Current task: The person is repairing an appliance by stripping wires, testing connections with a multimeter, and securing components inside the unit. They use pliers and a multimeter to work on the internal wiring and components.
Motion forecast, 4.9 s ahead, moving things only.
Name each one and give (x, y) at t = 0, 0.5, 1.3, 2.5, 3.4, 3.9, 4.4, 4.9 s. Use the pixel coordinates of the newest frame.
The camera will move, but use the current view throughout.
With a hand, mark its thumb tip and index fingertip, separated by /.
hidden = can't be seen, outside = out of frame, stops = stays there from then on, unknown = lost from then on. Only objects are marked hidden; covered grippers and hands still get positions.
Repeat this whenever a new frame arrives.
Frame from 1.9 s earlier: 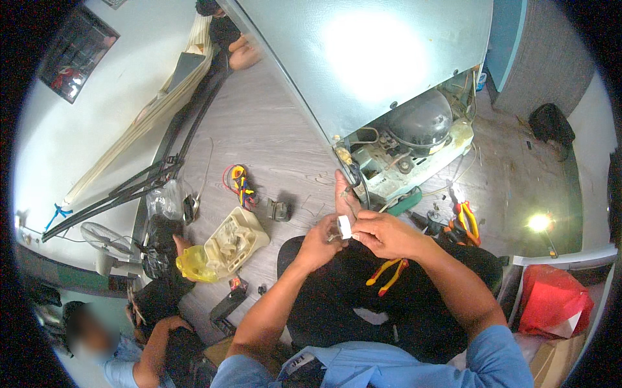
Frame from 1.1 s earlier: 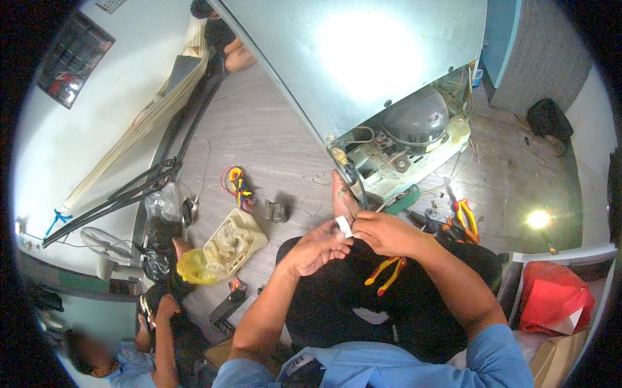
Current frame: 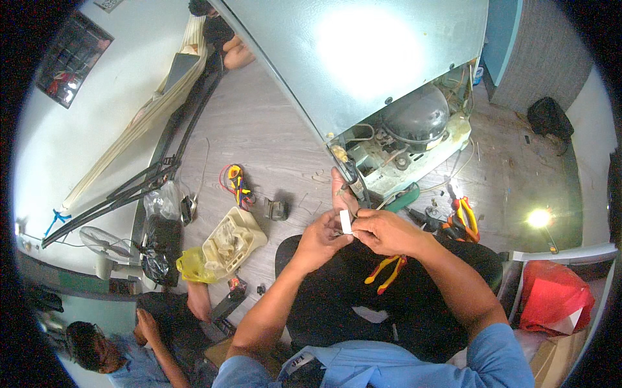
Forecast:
white tape roll: (345, 222) (344, 224) (346, 243) (345, 223) (344, 223) (341, 227) (343, 229) (348, 230)
left hand: (352, 235)/(345, 212) (342, 242)/(343, 216) (332, 229)/(340, 220) (350, 244)/(345, 221) (343, 231)/(339, 225) (335, 233)/(336, 227) (335, 244)/(332, 233) (335, 252)/(333, 243)
right hand: (359, 237)/(359, 234) (357, 237)/(356, 234) (357, 234)/(356, 230) (356, 237)/(357, 234) (354, 233)/(354, 228) (354, 237)/(354, 231) (355, 249)/(356, 237) (358, 256)/(357, 242)

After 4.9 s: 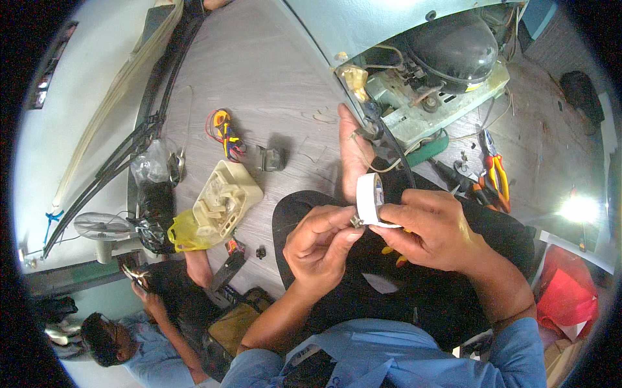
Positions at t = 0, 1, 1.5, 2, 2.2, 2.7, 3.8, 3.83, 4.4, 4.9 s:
white tape roll: (369, 199) (367, 187) (369, 175) (367, 206) (371, 219) (393, 225) (428, 264) (427, 264) (431, 272) (431, 272)
white wire with metal terminal: (375, 224) (375, 209) (396, 201) hidden hidden hidden hidden hidden (336, 197) (399, 188)
left hand: (350, 229)/(348, 217) (355, 207)/(360, 202) (354, 197)/(360, 183) (350, 197)/(358, 203) (352, 203)/(362, 201) (380, 207)/(379, 204) (382, 200)/(380, 192) (375, 202)/(375, 192) (303, 199)/(301, 197) (300, 123)/(289, 118)
right hand: (382, 236)/(382, 218) (378, 210)/(378, 192) (387, 210)/(387, 193) (386, 202)/(387, 196) (383, 205)/(382, 198) (391, 206)/(386, 194) (429, 272)/(434, 261) (428, 270)/(433, 260) (406, 236)/(420, 199) (440, 198)/(447, 176)

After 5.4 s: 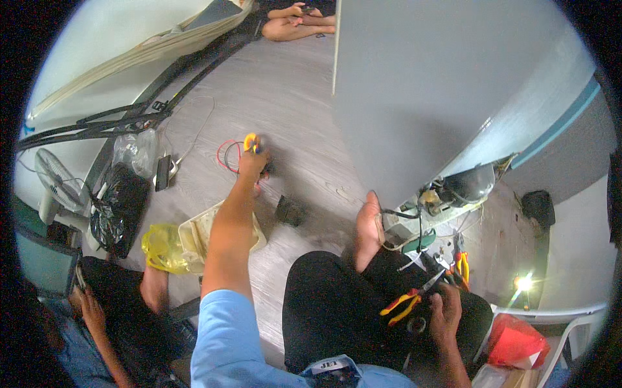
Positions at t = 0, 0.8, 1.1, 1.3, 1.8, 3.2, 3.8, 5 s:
yellow and grey clamp meter: (256, 155) outside (327, 333) (315, 349) stops
yellow test probe: (197, 185) hidden (81, 214) (124, 215) (235, 297) (150, 256) (374, 330) (397, 329)
blue and red test probe: (188, 188) hidden (58, 216) (90, 221) (218, 300) (425, 331) (414, 334) (425, 320)
left hand: (270, 155)/(261, 159) (54, 220)/(52, 205) unknown
right hand: (435, 297)/(440, 288) outside/(236, 318) (302, 354)/(298, 318) (318, 353)/(330, 335) (277, 277)/(276, 265) (463, 319)/(451, 312) (430, 357)/(440, 338) (433, 332)/(437, 317)

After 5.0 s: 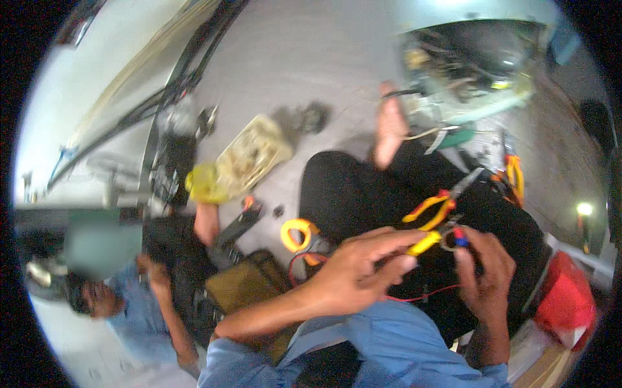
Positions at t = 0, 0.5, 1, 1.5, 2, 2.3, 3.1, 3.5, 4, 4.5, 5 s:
yellow and grey clamp meter: (311, 244) (311, 244) (311, 244) (329, 219) (336, 201) stops
yellow test probe: (423, 244) (420, 222) (475, 249) (561, 165) (532, 156) (539, 162) (542, 183) (538, 183) (533, 181) (538, 182) (536, 184)
blue and red test probe: (461, 240) (533, 234) (477, 236) (540, 145) (520, 136) (532, 160) (535, 196) (530, 196) stops
small black wired overload protector: (449, 132) (449, 132) (449, 132) (449, 132) (458, 124) (463, 131) (478, 153) (483, 161) (482, 161) (479, 156) (486, 160)
left hand: (410, 262)/(420, 236) (412, 244)/(423, 224) (424, 253)/(443, 222) (310, 243)/(319, 205) (427, 154)/(435, 132) (455, 133)/(452, 130) (455, 177)/(453, 152) (458, 185)/(464, 159) (464, 184)/(467, 161) (460, 180)/(462, 157) (466, 182)/(469, 159)
right hand: (461, 254)/(466, 230) (529, 243)/(532, 212) (469, 235)/(480, 197) (548, 150)/(553, 133) (523, 145)/(530, 131) (527, 150)/(533, 136) (553, 179)/(527, 175) (541, 179)/(523, 176) (539, 178)/(517, 175) (549, 174)/(527, 176) (541, 179)/(518, 179)

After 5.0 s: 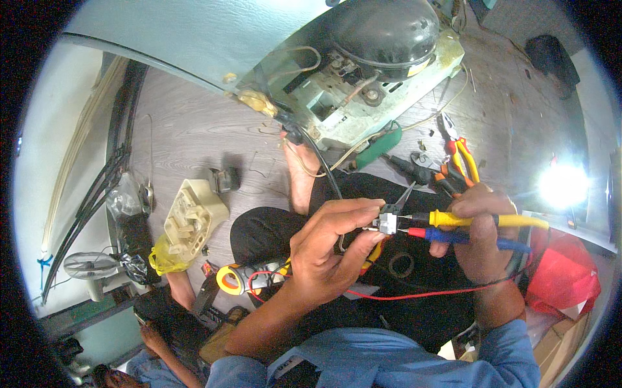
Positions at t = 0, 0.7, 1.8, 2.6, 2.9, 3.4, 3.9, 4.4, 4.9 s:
yellow and grey clamp meter: (253, 277) (253, 277) (253, 277) hidden hidden (249, 330) (269, 321) (263, 320) (263, 320)
yellow test probe: (478, 220) (469, 205) (503, 175) (155, 214) (100, 221) (157, 269) (237, 243) (226, 259) hidden
blue and red test probe: (466, 239) (461, 228) (493, 192) (167, 233) (104, 235) (156, 276) (211, 267) (244, 260) (244, 260)
small black wired overload protector: (388, 220) (393, 220) hidden hidden hidden hidden hidden hidden (341, 171)
small white start relay: hidden hidden hidden hidden hidden hidden hidden (207, 266) (204, 251)
left hand: (379, 234)/(372, 212) (386, 234)/(382, 207) (378, 228)/(371, 180) (307, 305)/(285, 258) (281, 284)/(268, 253) (268, 314)/(251, 304) (280, 311)/(275, 303) (220, 253)/(222, 253) (216, 255)/(211, 250)
right hand: (483, 220)/(452, 212) (470, 203)/(455, 196) (518, 162)/(494, 164) (192, 230)/(180, 207) (131, 219)/(125, 187) (157, 282)/(174, 281) (251, 265)/(244, 236) (241, 297)/(250, 288) (360, 217)/(371, 214)

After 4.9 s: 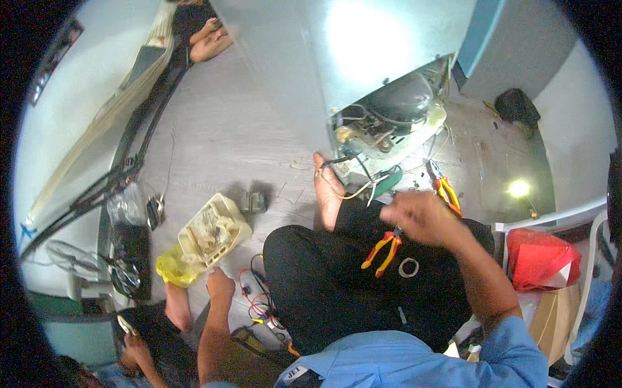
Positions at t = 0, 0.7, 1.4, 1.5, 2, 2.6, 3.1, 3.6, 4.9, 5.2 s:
small black wired overload protector: (375, 184) (412, 165) (433, 168) (438, 167) (432, 184) (428, 185) (424, 181) (417, 183) (415, 167) (416, 168)
white wire with metal terminal: (371, 196) (387, 185) (405, 184) (411, 182) (416, 188) (418, 187) (416, 185) (413, 184) (412, 166) (404, 188)
small white start relay: (212, 271) (279, 252) (406, 206) (407, 203) hidden hidden hidden hidden hidden (389, 161)
left hand: (224, 276)/(219, 272) (375, 194)/(365, 184) (403, 207)/(402, 196) (403, 206)/(404, 195) (405, 189)/(414, 182) (405, 192)/(417, 187) (405, 191)/(416, 184) (403, 191)/(418, 184) (415, 170)/(418, 160) (384, 165)/(377, 157)
right hand: (388, 215)/(393, 215) (414, 154)/(404, 156) (432, 158)/(420, 167) (438, 154)/(426, 165) (429, 164)/(421, 176) (423, 165)/(418, 179) (419, 161)/(416, 177) (413, 162)/(409, 174) (436, 147)/(408, 164) (436, 142)/(417, 152)

